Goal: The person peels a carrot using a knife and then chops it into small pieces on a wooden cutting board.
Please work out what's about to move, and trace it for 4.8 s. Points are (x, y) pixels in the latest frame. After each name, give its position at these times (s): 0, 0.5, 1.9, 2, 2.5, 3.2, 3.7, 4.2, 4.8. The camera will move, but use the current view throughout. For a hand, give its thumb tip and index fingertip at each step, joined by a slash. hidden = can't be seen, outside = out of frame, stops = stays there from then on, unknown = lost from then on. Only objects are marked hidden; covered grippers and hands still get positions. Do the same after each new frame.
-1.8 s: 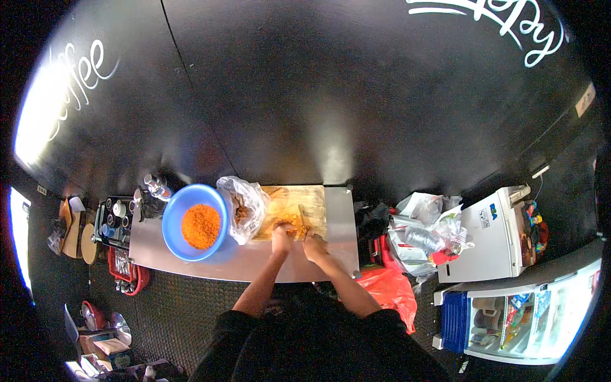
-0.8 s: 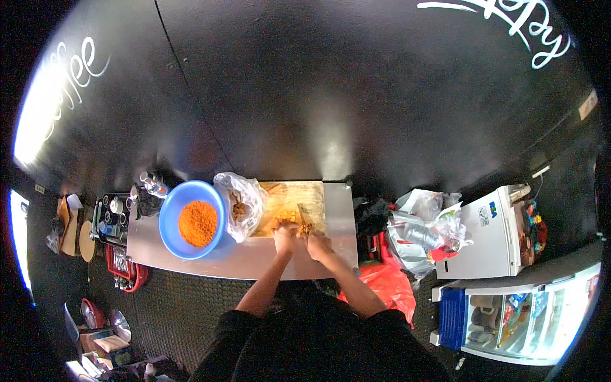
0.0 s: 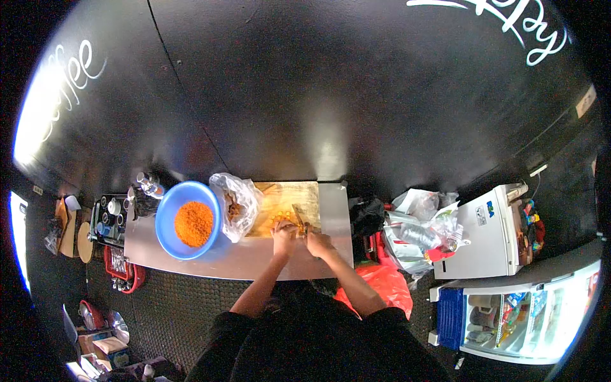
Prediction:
bunch of orange carrot strips: (290, 225) (287, 227) (286, 226) (286, 226) (286, 227) (277, 228) (291, 227) stops
left hand: (295, 232)/(296, 230) (293, 232)/(293, 229) (290, 232)/(291, 229) (290, 233)/(291, 230) (291, 233)/(292, 229) (284, 232)/(282, 225) (296, 230)/(296, 227) stops
right hand: (304, 236)/(311, 225) (300, 240)/(308, 233) (299, 235)/(305, 226) (299, 237)/(306, 229) (298, 239)/(304, 233) (300, 240)/(307, 238) (298, 239)/(306, 238) (297, 241)/(306, 238) (299, 238)/(308, 232)

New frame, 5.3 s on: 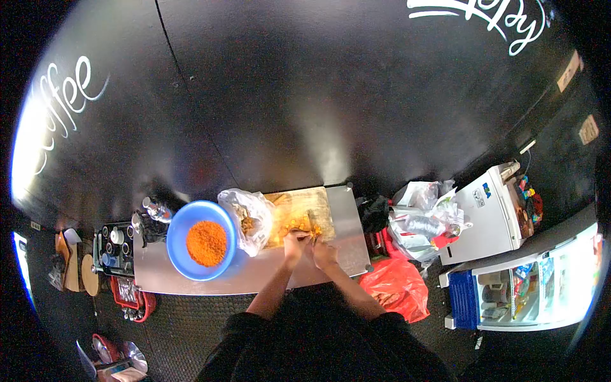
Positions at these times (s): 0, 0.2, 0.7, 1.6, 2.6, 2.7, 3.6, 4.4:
bunch of orange carrot strips: (303, 234) (302, 234) (301, 234) (302, 234) (305, 232) (305, 231) (304, 230) (297, 221)
left hand: (308, 237)/(307, 233) (308, 236)/(307, 232) (308, 236)/(307, 233) (307, 236)/(307, 232) (307, 232)/(306, 229) (307, 232)/(306, 230) (307, 231)/(307, 228) (301, 218)/(302, 214)

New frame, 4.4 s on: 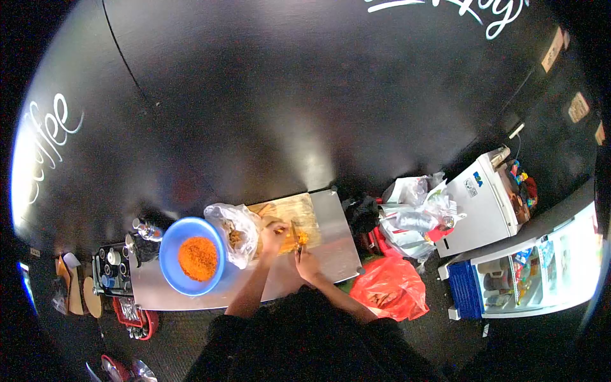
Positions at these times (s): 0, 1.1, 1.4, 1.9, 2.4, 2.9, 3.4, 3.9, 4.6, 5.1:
bunch of orange carrot strips: (282, 230) (288, 240) (287, 242) (287, 243) (283, 243) (282, 231) (284, 236) (286, 242) stops
left hand: (285, 227)/(285, 223) (295, 240)/(293, 236) (294, 241)/(293, 237) (293, 240)/(291, 237) (288, 243)/(289, 238) (285, 236)/(287, 230) (290, 240)/(288, 238) stops

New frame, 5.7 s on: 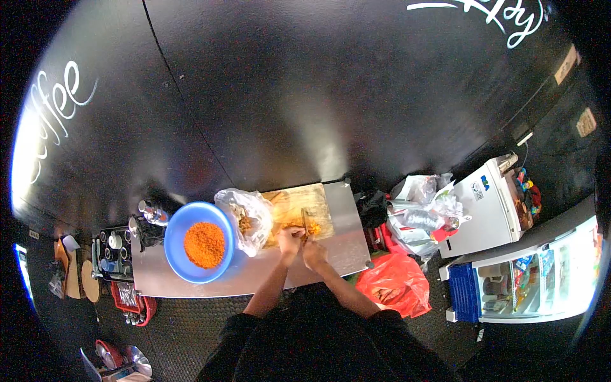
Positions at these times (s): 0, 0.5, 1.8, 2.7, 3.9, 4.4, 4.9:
kitchen knife with black handle: (305, 224) (305, 221) (313, 230) (315, 230) (315, 216) (321, 219) (321, 219)
left hand: (300, 233)/(302, 229) (301, 231)/(301, 228) (314, 220)/(298, 198) (309, 220)/(304, 205) (308, 221)/(312, 223) (303, 217)/(306, 217) (320, 220)/(311, 210)
right hand: (305, 244)/(312, 239) (309, 236)/(316, 230) (323, 246)/(330, 240) (329, 247)/(337, 241) (321, 227)/(328, 222) (327, 230)/(334, 226) (327, 230)/(332, 227)

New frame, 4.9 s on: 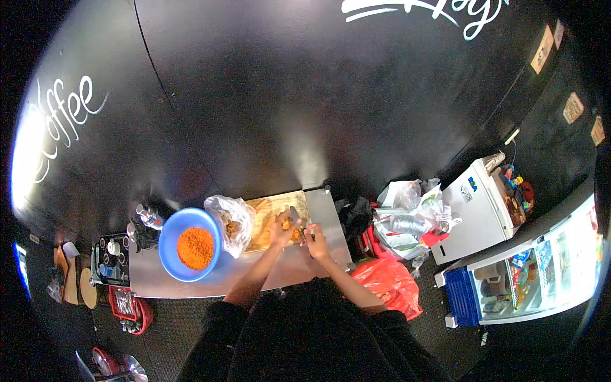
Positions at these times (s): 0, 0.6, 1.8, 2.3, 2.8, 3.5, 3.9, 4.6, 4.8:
kitchen knife with black handle: (298, 221) (302, 225) (283, 234) (283, 224) (285, 230) (289, 234) (283, 228) stops
left hand: (298, 221)/(289, 212) (300, 219)/(285, 207) (271, 243)/(269, 233) (270, 242)/(271, 236) (273, 235)/(270, 227) (272, 234)/(271, 228) (275, 230)/(273, 228) stops
right hand: (303, 230)/(309, 228) (310, 229)/(312, 230) (280, 251)/(288, 248) (284, 241)/(292, 239) (289, 244)/(295, 241) (295, 247)/(300, 244) (287, 242)/(291, 238) (285, 240)/(289, 230) (280, 247)/(285, 238)

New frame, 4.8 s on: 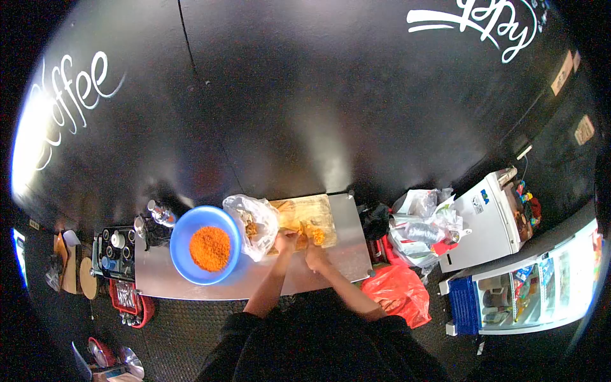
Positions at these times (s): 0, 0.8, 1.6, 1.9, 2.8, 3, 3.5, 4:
kitchen knife with black handle: (306, 236) (303, 233) (300, 231) (300, 235) (299, 237) (297, 232) (293, 235) (292, 235)

